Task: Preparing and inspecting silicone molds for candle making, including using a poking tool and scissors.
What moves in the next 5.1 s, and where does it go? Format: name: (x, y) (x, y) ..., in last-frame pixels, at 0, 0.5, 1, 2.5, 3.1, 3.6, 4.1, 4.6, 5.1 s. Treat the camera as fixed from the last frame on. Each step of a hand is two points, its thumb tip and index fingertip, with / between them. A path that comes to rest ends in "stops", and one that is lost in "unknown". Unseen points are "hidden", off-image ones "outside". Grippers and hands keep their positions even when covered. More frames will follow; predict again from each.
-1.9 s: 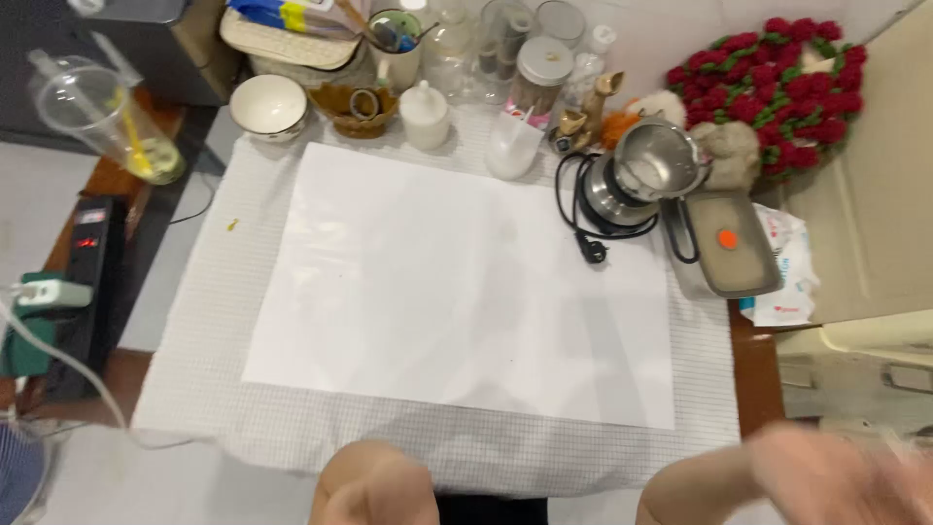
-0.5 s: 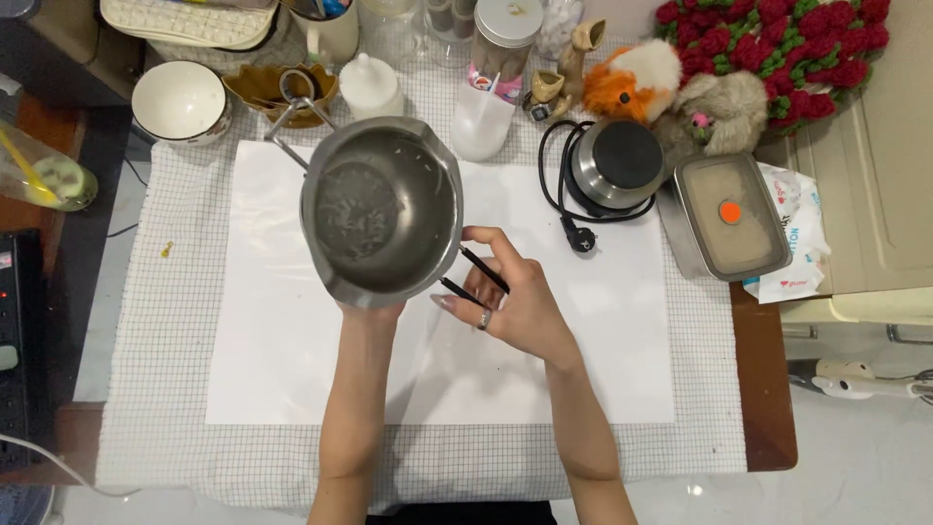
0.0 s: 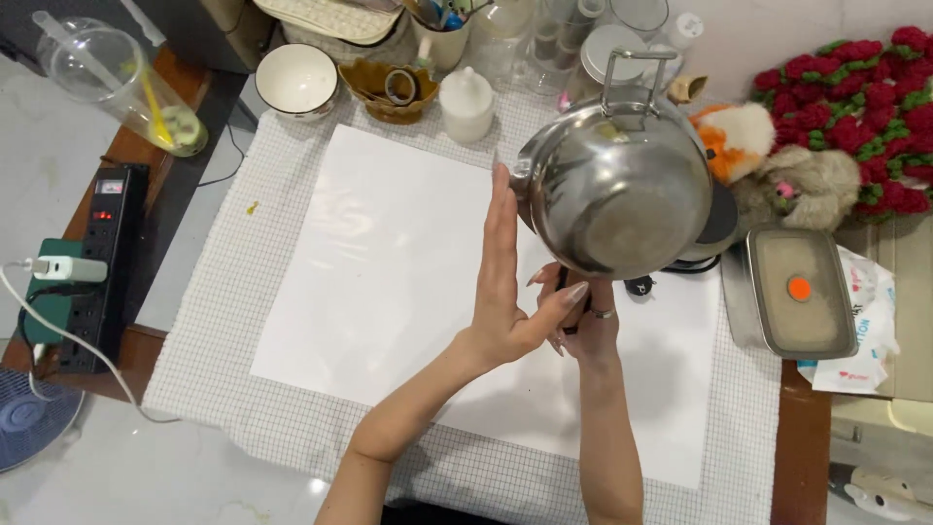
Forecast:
steel melting pot with black handle: (615, 193) (616, 204) (547, 196) (497, 227) (484, 222) stops
small round electric hot plate with cord: (717, 226) (717, 226) (717, 226) (717, 226) (717, 226) (664, 220) (709, 228) (863, 452) outside
left hand: (583, 282)/(510, 188) (545, 283)/(510, 184) (479, 220)/(483, 164) (557, 317)/(575, 297) unknown
right hand: (591, 265)/(533, 269) (608, 266)/(550, 304) (570, 267)/(553, 303) (544, 295)/(554, 259) (642, 221)/(730, 168) (635, 225)/(722, 165) (646, 221)/(754, 165) (733, 362)/(849, 302) (521, 489)/(546, 422)

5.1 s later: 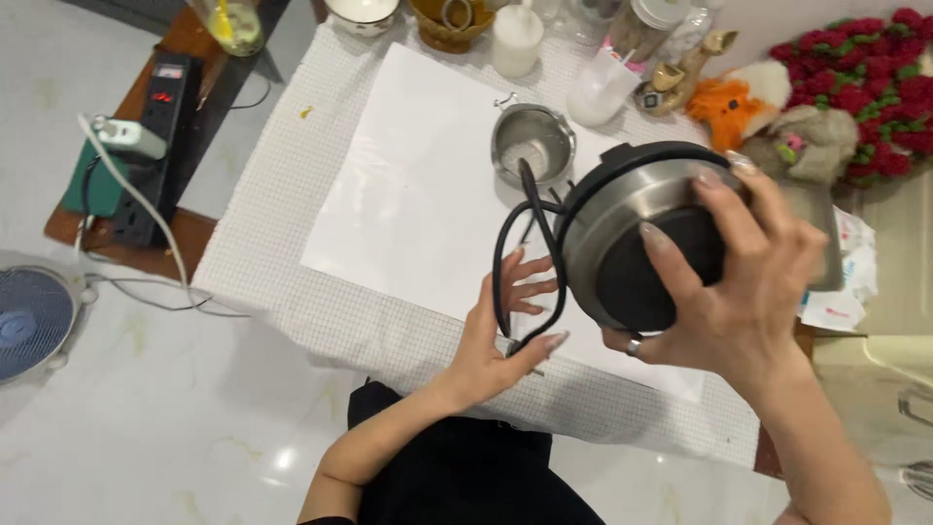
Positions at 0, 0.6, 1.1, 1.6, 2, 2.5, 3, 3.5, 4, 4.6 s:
small round electric hot plate with cord: (649, 241) (384, 177) (386, 150) (389, 145) (399, 136) stops
left hand: (561, 340)/(520, 251) (318, 294)/(287, 241) (239, 259)/(247, 237) (140, 398)/(160, 349) (230, 414)/(232, 453) (149, 398)/(188, 433) outside (94, 403)/(69, 380) (33, 364)/outside (37, 255)/(62, 296)
right hand: (598, 311)/(647, 223) (420, 237)/(348, 123) (406, 203)/(357, 102) (401, 195)/(353, 106) (337, 286)/(260, 229) (297, 208)/(296, 194) (265, 273)/(231, 235) (116, 323)/(45, 239) outside (86, 230)/(48, 225)

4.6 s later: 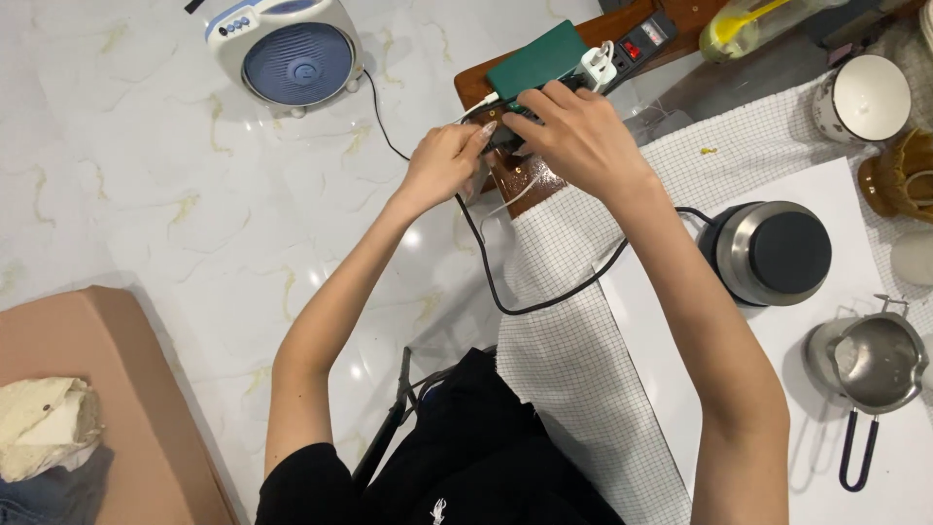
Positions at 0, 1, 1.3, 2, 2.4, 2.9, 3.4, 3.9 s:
small round electric hot plate with cord: (770, 254) (770, 254) (770, 254) (770, 254) (770, 254) (770, 254) (808, 276) (837, 293)
left hand: (483, 128)/(468, 169) (502, 131)/(479, 164) (579, 128)/(594, 90) (568, 109)/(593, 100) (571, 101)/(584, 102) (610, 169)/(624, 140) (776, 325)/(874, 238) (813, 248)/(772, 209)
right hand: (525, 138)/(516, 119) (553, 116)/(546, 142) (531, 120)/(529, 131) (523, 105)/(517, 110) (531, 90)/(526, 91) (601, 175)/(601, 171) outside (853, 386)/(805, 340)

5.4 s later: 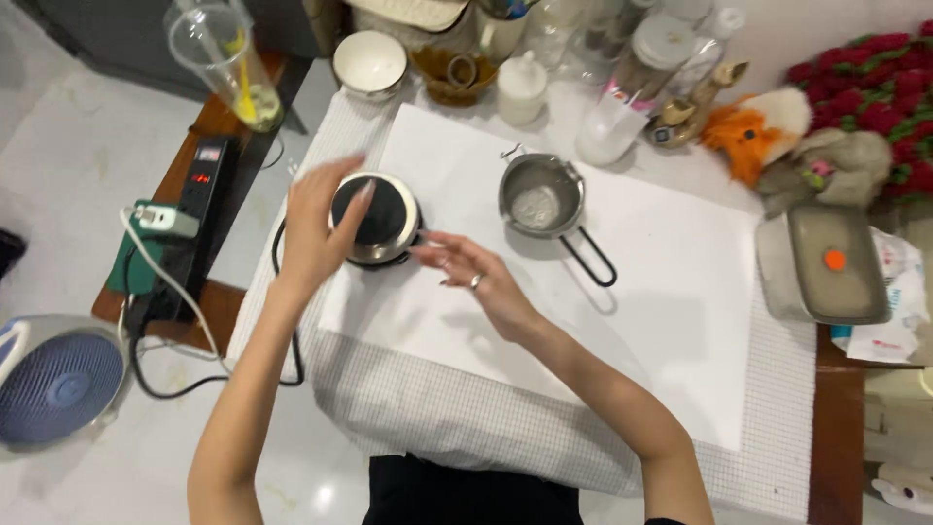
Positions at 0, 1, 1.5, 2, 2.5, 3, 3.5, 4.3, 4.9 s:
steel melting pot with black handle: (541, 195) (541, 195) (541, 195) (541, 195) (541, 195) (541, 195) (541, 195) (514, 155) (370, 191)
white paper tissue: hidden outside (615, 17) (381, 247) (359, 219) (365, 223) (386, 221) (394, 237) (394, 237)
left hand: (370, 195)/(365, 159) (354, 371)/(365, 366) (370, 358)/(376, 347) (321, 242)/(323, 237) (309, 203)/(275, 179) (417, 237)/(377, 181) (427, 233)/(388, 175) (326, 223)/(301, 188) (352, 252)/(294, 219)
right hand: (443, 264)/(429, 230) outside (562, 8)/(599, 8) (381, 204)/(379, 173) (381, 175)/(383, 167) (385, 169)/(399, 170) (413, 163)/(417, 149) (548, 210)/(532, 206) (402, 242)/(390, 242)

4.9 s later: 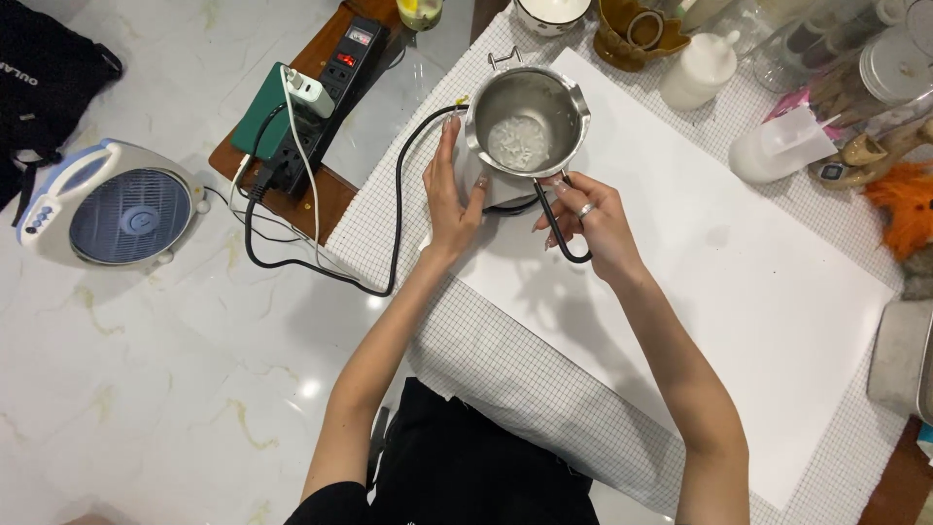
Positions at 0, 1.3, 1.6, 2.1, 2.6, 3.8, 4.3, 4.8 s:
small translucent mold with pointed tips: (795, 140) (795, 140) (795, 140) (795, 140) (795, 140) (823, 135) (800, 132) (915, 151)
left hand: (484, 179)/(448, 124) (525, 219)/(454, 160) (522, 191)/(470, 146) (521, 182)/(474, 143) (534, 186)/(481, 151) (679, 256)/(680, 265) (664, 240)/(666, 249) (676, 254)/(670, 264)
right hand: (556, 186)/(537, 181) (535, 238)/(586, 187) (583, 241)/(633, 190) (609, 274)/(653, 225) (633, 281)/(684, 235) (808, 125)/(859, 106) (833, 115)/(838, 116) (913, 134)/outside

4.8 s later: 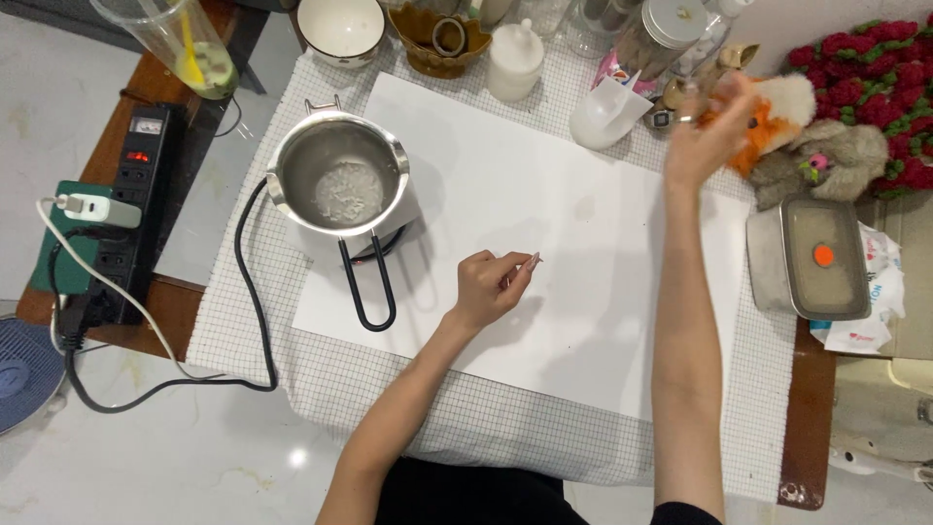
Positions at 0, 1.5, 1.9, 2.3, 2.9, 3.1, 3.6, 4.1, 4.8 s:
small translucent mold with pointed tips: (700, 99) (705, 215) stops
round white silicone mold with cross divider: (605, 117) (609, 146) (660, 239) (624, 268) (680, 232) (667, 229) (667, 228) (666, 237) (659, 231)
left hand: (531, 259)/(531, 269) (512, 249)/(521, 235) (647, 265)/(637, 185) (623, 294)/(595, 194) (680, 256)/(670, 185) (673, 251)/(665, 192) (671, 245)/(664, 187) (664, 248)/(670, 208) (672, 274)/(659, 160)
right hand: (695, 83)/(729, 75) (578, 159)/(646, 127) (736, 235)/(652, 180) (725, 252)/(652, 178) (706, 256)/(714, 190) (677, 248)/(702, 194) (673, 234)/(700, 195) (659, 240)/(703, 215) (639, 262)/(689, 269)

